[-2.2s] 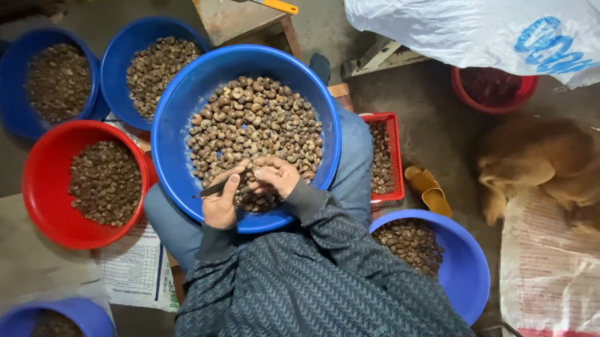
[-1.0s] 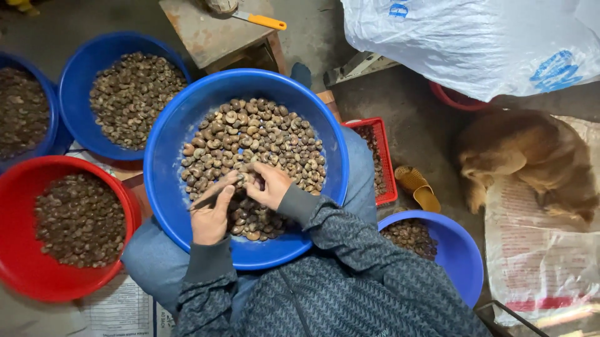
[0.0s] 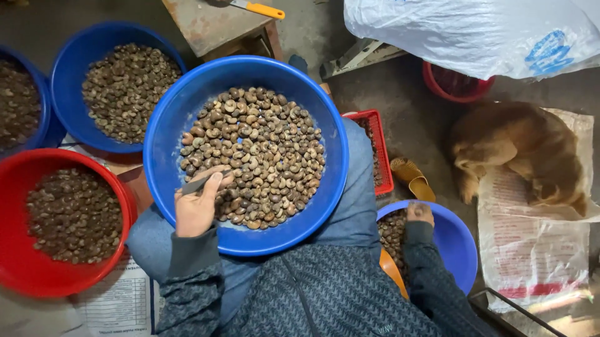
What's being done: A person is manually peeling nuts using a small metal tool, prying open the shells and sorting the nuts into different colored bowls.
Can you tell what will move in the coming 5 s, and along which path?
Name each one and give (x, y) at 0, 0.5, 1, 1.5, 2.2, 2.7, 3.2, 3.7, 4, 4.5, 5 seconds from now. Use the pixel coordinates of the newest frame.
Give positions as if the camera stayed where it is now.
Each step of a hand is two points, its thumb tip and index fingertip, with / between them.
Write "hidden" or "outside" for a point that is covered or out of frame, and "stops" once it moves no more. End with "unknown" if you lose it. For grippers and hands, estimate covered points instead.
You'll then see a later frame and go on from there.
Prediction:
small metal knife: (202, 183) (183, 185) (178, 185) (182, 187) (194, 195) (189, 195) (195, 193) (196, 197) (196, 194) (187, 195) (190, 193)
left hand: (221, 175)/(225, 170) (190, 172)/(202, 173) (191, 178)/(195, 169) (194, 178)/(197, 168) (211, 182)/(214, 172) (207, 181)/(211, 172) (212, 181)/(216, 173) (214, 181)/(218, 174) (213, 179)/(215, 171) stops
right hand: (411, 203)/(417, 205) (411, 159)/(423, 152) (247, 125)/(239, 110) (232, 127)/(217, 119) (234, 174)/(230, 165) (235, 173)/(232, 161) (233, 175)/(230, 161) (235, 174)/(235, 161) (235, 174)/(234, 161) (236, 169)/(232, 164) (233, 175)/(230, 169)

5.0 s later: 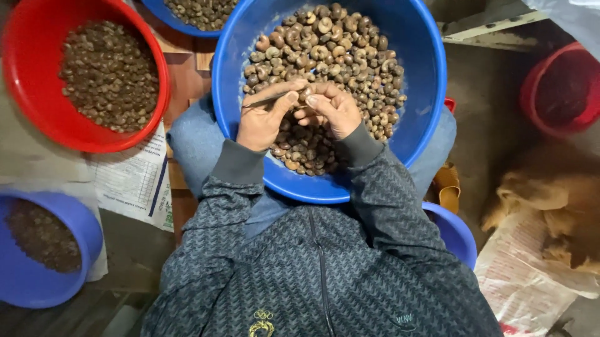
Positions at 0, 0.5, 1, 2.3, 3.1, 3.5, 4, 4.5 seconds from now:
small metal knife: (269, 100) (269, 98) (266, 96) (258, 92) (279, 102) stops
left hand: (295, 94)/(301, 85) (293, 92)/(299, 85) (286, 89)/(291, 82) (277, 87)/(282, 78) (303, 97)/(309, 90) (306, 98)/(312, 89) (303, 98)/(310, 90) (301, 99)/(306, 90)
right hand: (312, 100)/(308, 91) (313, 104)/(313, 91) (457, 169)/(466, 170) (316, 69)/(309, 50) (317, 100)/(314, 84) (318, 103)/(320, 88) (314, 102)/(317, 85) (309, 105)/(313, 92)

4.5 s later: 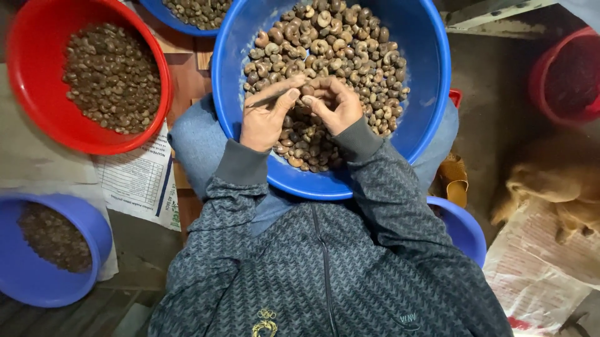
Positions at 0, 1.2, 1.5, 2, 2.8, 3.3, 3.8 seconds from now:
brown cashew nut: (307, 91) (311, 95) (307, 91) (331, 93) hidden hidden hidden
left hand: (298, 92)/(303, 83) (303, 94)/(310, 86) (296, 89)/(302, 79) (293, 86)/(298, 76) (288, 92)/(293, 81) (286, 89)/(289, 78) (287, 92)/(290, 83)
right hand: (308, 98)/(311, 84) (310, 97)/(311, 81) (311, 96)/(310, 77) (326, 100)/(329, 78) (433, 217)/(450, 211) (379, 57)/(382, 35) (330, 57)/(328, 44)

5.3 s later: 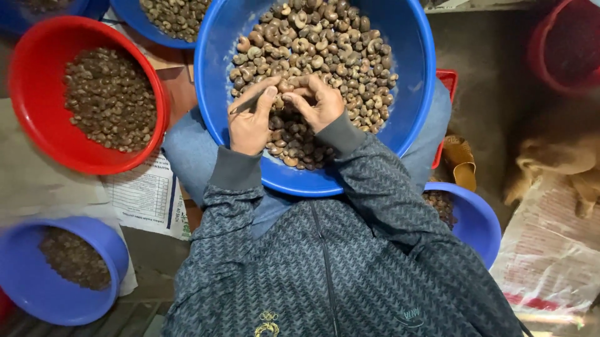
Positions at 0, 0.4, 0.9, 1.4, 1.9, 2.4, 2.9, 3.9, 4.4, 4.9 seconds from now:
small metal knife: (250, 101) (249, 100) (249, 101) (251, 102) (255, 105) (250, 102) (249, 104) (249, 103) (249, 100) (230, 78)
left hand: (270, 88)/(277, 78) (273, 88)/(279, 80) (275, 90)/(282, 81) (276, 91)/(281, 83) (279, 93)/(286, 84) (275, 92)/(283, 83) (277, 93)/(284, 83) (271, 90)/(277, 83) (269, 91)/(274, 83) (248, 71)/(250, 53)
right hand: (288, 94)/(290, 82) (289, 91)/(291, 85) (293, 90)/(293, 85) (290, 91)/(290, 79) (291, 94)/(288, 79) (290, 93)/(288, 80) (293, 94)/(291, 79) (295, 92)/(291, 80) (476, 133)/(478, 131) (443, 198)/(453, 197)

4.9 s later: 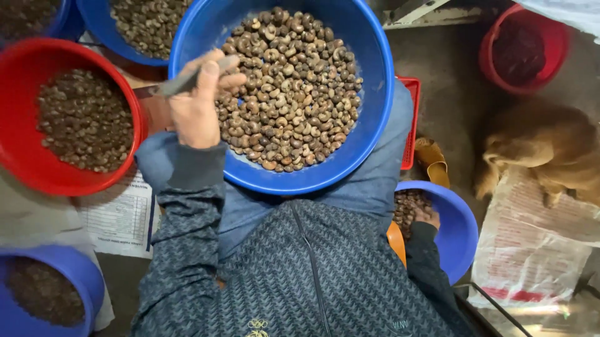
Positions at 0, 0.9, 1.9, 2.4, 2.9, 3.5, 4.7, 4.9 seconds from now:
small metal knife: (195, 77) (177, 78) (220, 85) (223, 85) (221, 84) (225, 83) (232, 86) (232, 87)
left hand: (213, 69)/(213, 52) (194, 70)/(197, 56) (242, 76)/(247, 64) (254, 78)/(257, 72) (251, 76)/(255, 70) (252, 76)/(258, 70) (253, 79)/(258, 67) (256, 80)/(259, 70)
right hand: (420, 191)/(429, 190) (284, 61)/(273, 41) (267, 87)/(266, 65) (263, 83)/(264, 62) (262, 87)/(265, 67) (265, 85)/(266, 66) (275, 81)/(267, 71) (274, 80)/(267, 71)

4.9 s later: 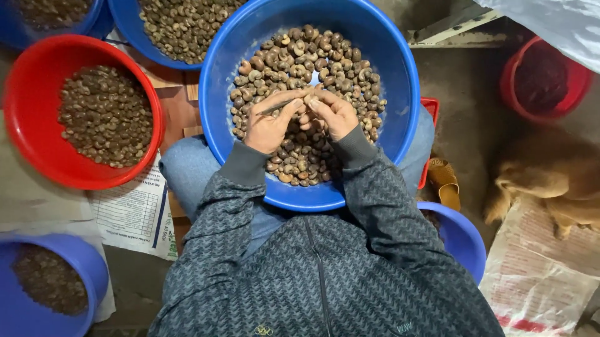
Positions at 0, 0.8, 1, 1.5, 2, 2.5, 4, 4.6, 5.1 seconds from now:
small metal knife: (278, 106) (271, 104) (271, 105) (269, 101) (241, 97) (248, 95) (271, 105) (267, 104) (273, 107)
left hand: (302, 102)/(305, 93) (288, 102)/(292, 93) (287, 103)/(291, 94) (285, 98)/(289, 87) (259, 94)/(261, 80) (265, 91)/(272, 80) (295, 103)/(301, 96) (288, 103)/(293, 90) (294, 103)/(301, 97)
right hand: (313, 101)/(307, 91) (434, 180)/(439, 174) (426, 203)/(437, 203) (380, 113)/(382, 98) (330, 91)/(325, 78) (319, 99)/(324, 90) (311, 104)/(308, 87) (309, 109)/(306, 88) (317, 101)/(308, 87)

